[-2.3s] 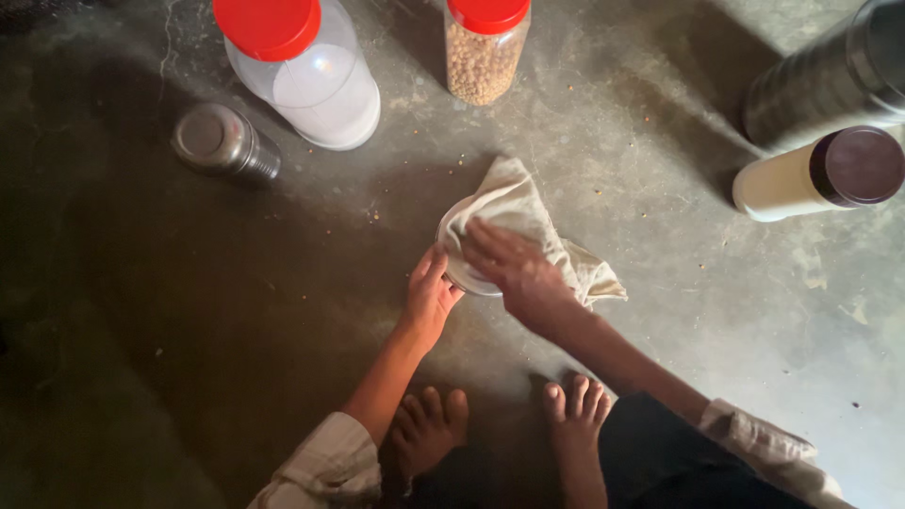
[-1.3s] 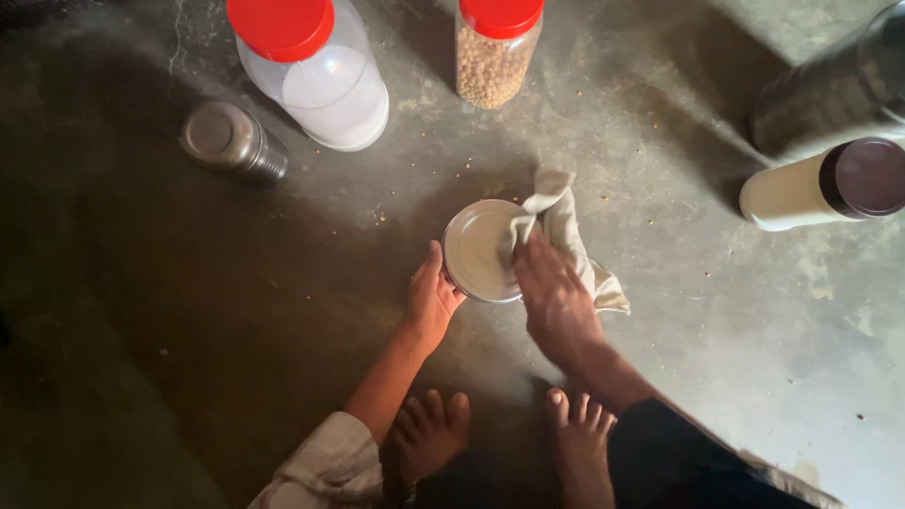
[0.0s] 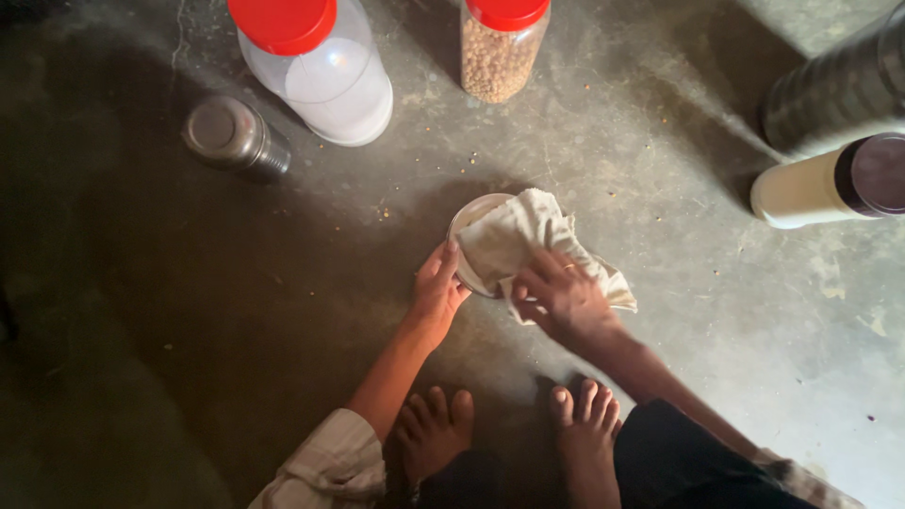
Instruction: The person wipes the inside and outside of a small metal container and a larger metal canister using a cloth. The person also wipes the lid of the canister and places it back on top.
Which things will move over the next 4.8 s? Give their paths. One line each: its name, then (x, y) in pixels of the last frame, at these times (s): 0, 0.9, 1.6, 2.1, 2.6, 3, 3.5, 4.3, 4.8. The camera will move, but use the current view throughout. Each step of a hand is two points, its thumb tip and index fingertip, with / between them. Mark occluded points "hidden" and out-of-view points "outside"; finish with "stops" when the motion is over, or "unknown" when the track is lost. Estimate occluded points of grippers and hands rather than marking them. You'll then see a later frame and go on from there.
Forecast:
beige cloth: (534, 243) (563, 230) (564, 260) (564, 262) (574, 240) (566, 263) stops
right hand: (515, 301)/(522, 290) (532, 269)/(532, 255) (498, 312)/(510, 286) (498, 307)/(509, 287) (554, 272)/(558, 249) (510, 312)/(513, 294) (504, 306)/(514, 291) (501, 308)/(509, 285) (503, 311)/(507, 283)

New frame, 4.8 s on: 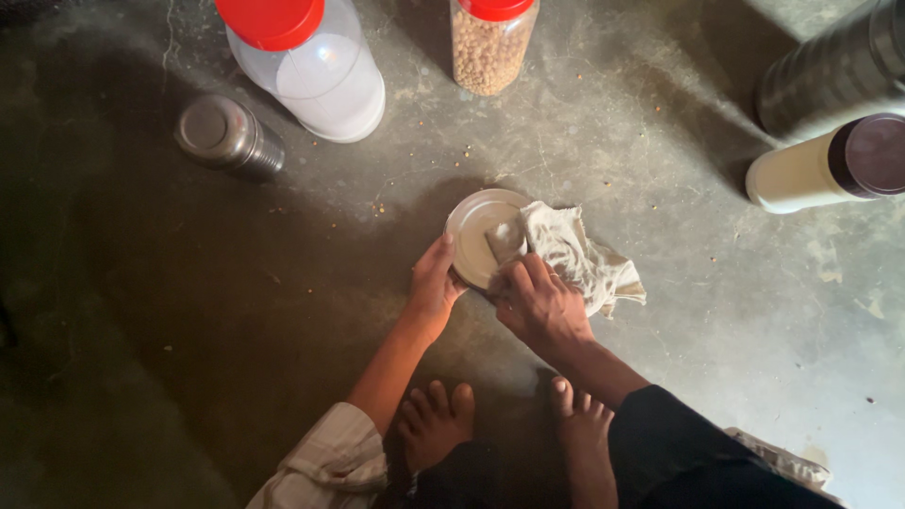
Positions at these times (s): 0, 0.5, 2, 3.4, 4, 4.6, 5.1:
beige cloth: (566, 254) (565, 255) (539, 225) (556, 233) (559, 239) (551, 248) (550, 241)
round steel lid: (489, 239) (488, 238) (472, 274) hidden (475, 237) (483, 217) (484, 204)
left hand: (444, 239)/(464, 232) (443, 239)/(464, 232) (466, 260)/(460, 235) (444, 243)/(461, 238) stops
right hand: (501, 305)/(504, 277) (487, 300)/(501, 276) (486, 279)/(456, 243) (484, 286)/(480, 229) (505, 294)/(503, 240) (494, 306)/(478, 269) (499, 281)/(479, 251)

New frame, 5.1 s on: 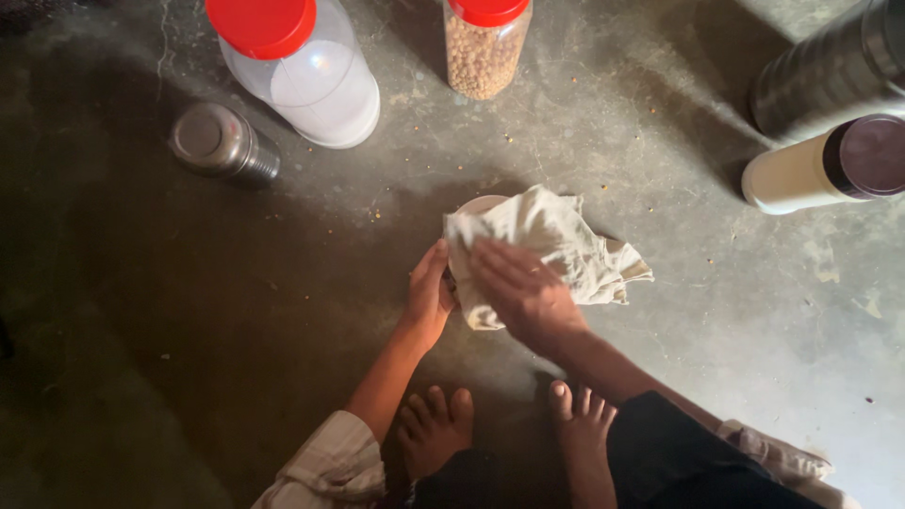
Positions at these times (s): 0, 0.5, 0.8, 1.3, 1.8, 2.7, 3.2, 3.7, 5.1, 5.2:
beige cloth: (546, 246) (549, 230) (548, 244) (561, 251) (560, 227) (560, 246) (562, 228) (551, 220) (618, 258) (621, 264)
round steel lid: (481, 208) (458, 247) (479, 207) (473, 239) (473, 245) (473, 239) (476, 245) (455, 247) (497, 271) (496, 270)
left hand: (438, 247)/(461, 241) (438, 247)/(457, 240) (439, 246)/(461, 243) (441, 247)/(463, 244) (439, 247)/(460, 241) (437, 248)/(462, 246) (436, 245)/(458, 239) (444, 246)/(459, 237) (506, 290)/(498, 274) (504, 291)/(498, 266)
right hand: (495, 286)/(475, 257) (503, 260)/(486, 225) (487, 287)/(469, 251) (503, 289)/(498, 254) (511, 270)/(509, 213) (499, 294)/(491, 250) (505, 262)/(511, 211) (492, 259)/(475, 208) (511, 246)/(523, 243) (529, 242)/(531, 234)

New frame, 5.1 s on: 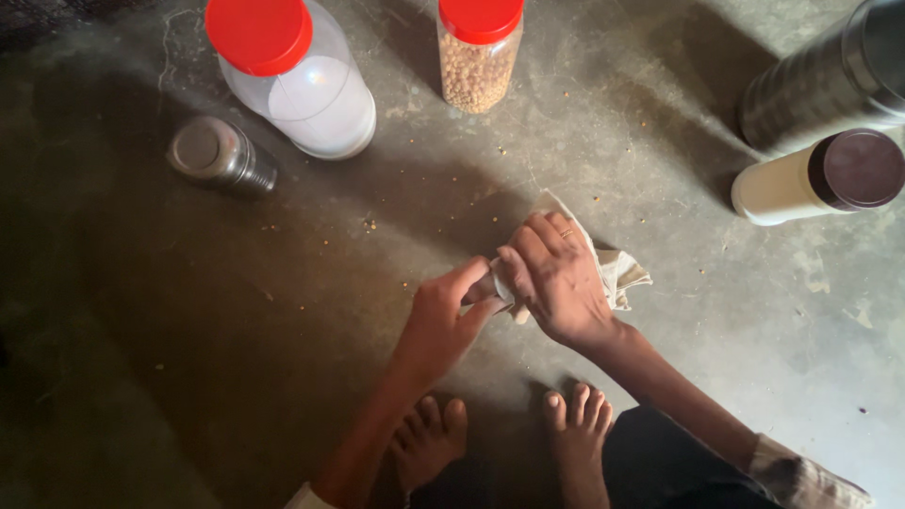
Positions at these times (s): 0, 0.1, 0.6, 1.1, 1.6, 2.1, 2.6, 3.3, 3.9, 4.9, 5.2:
beige cloth: (608, 269) (611, 275) (552, 284) (551, 290) (572, 268) (571, 264) (561, 270) (671, 198) (634, 232) (551, 222) (565, 223)
round steel lid: (489, 283) (488, 282) (499, 277) (490, 259) (169, 158) (172, 149) (177, 149) (193, 145) stops
large steel canister: (829, 79) (829, 79) (829, 79) (829, 79) (829, 79) (829, 79) (829, 79) outside (512, 164) (454, 182) (444, 193)
left hand: (499, 300)/(491, 283) (497, 301)/(491, 276) (501, 307)/(486, 275) (442, 274)/(441, 253) (220, 200)/(214, 182) (221, 186)/(225, 174) (238, 195)/(226, 161) (421, 239)/(436, 217) (451, 246)/(429, 186) (401, 196)/(431, 222) (413, 225)/(435, 243)
right hand: (504, 257)/(516, 253) (521, 253)/(524, 245) (555, 232)/(535, 252) (579, 221)/(549, 212) (614, 193)/(586, 214) (632, 195)/(604, 212) (574, 257)/(595, 236) (787, 96)/(836, 57) (549, 258)/(522, 230) (436, 297)/(424, 219) (436, 287)/(447, 196)

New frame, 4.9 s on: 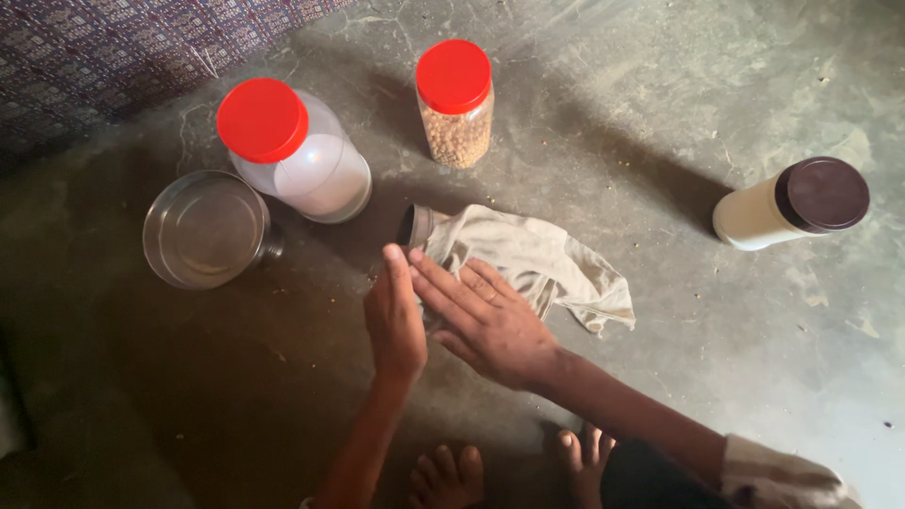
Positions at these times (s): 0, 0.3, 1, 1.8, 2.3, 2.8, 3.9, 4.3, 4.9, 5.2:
beige cloth: (530, 262) (543, 261) (579, 279) (554, 306) (558, 280) (541, 311) (553, 280) (549, 296) (540, 289) (539, 281)
large steel canister: (431, 238) (426, 247) (468, 290) (457, 289) (452, 266) (454, 283) (455, 264) (452, 265) (423, 283) (420, 275)
left hand: (391, 251)/(422, 271) (404, 276)/(428, 290) (435, 291)/(439, 290) (440, 265)/(445, 302) (460, 264)/(468, 295) (453, 264)/(456, 295) (472, 288)/(480, 255) (471, 280)/(478, 290) (445, 291)/(446, 270) (424, 269)/(442, 271)
right hand: (431, 342)/(412, 270) (431, 331)/(431, 247) (513, 242)/(502, 230) (492, 288)/(487, 249) (488, 314)/(469, 275) (504, 278)/(498, 242) (492, 328)/(475, 298) (507, 290)/(500, 266) (468, 340)/(482, 267) (448, 368)/(442, 299)

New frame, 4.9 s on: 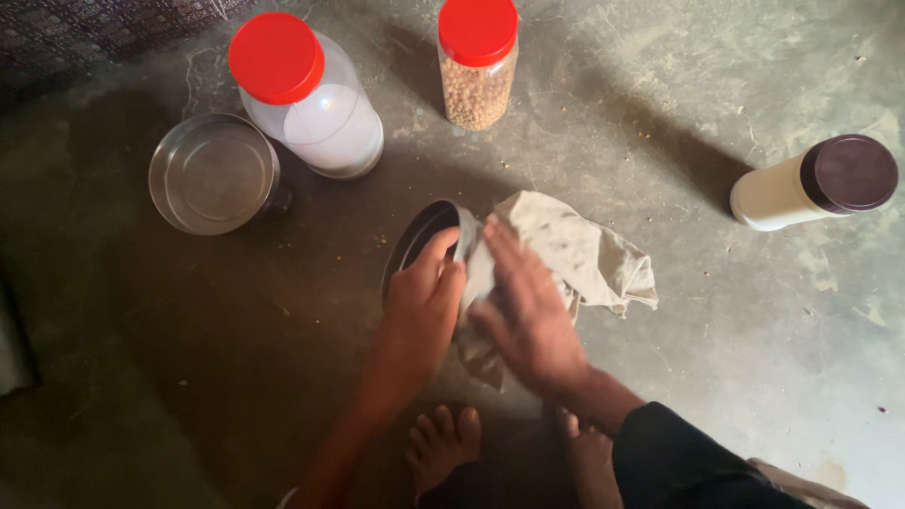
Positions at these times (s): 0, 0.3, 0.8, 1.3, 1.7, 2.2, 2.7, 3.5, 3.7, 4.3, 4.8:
beige cloth: (554, 262) (554, 254) (562, 262) (574, 267) (577, 253) (573, 248) (593, 259) (570, 290) (551, 300) (579, 216) (583, 282)
large steel canister: (436, 247) (435, 237) (445, 240) (450, 285) (438, 244) (437, 259) (488, 283) (449, 261) (430, 254) (458, 264) (506, 271)
left hand: (456, 258)/(458, 237) (439, 232)/(455, 237) (455, 249)/(467, 254) (472, 259)/(474, 273) (469, 262)/(480, 271) (479, 270)/(481, 295) (486, 306)/(475, 269) (393, 301)/(362, 211) (373, 291)/(338, 193) (405, 274)/(418, 205) (460, 271)/(520, 221)
right hand: (477, 309)/(496, 236) (453, 337)/(453, 266) (467, 275)/(490, 178) (510, 244)/(503, 229) (476, 283)/(489, 202) (488, 274)/(478, 213) (542, 262)/(528, 240) (503, 299)/(493, 280) (514, 275)/(493, 271) (586, 201)/(590, 177) (503, 351)/(480, 318)

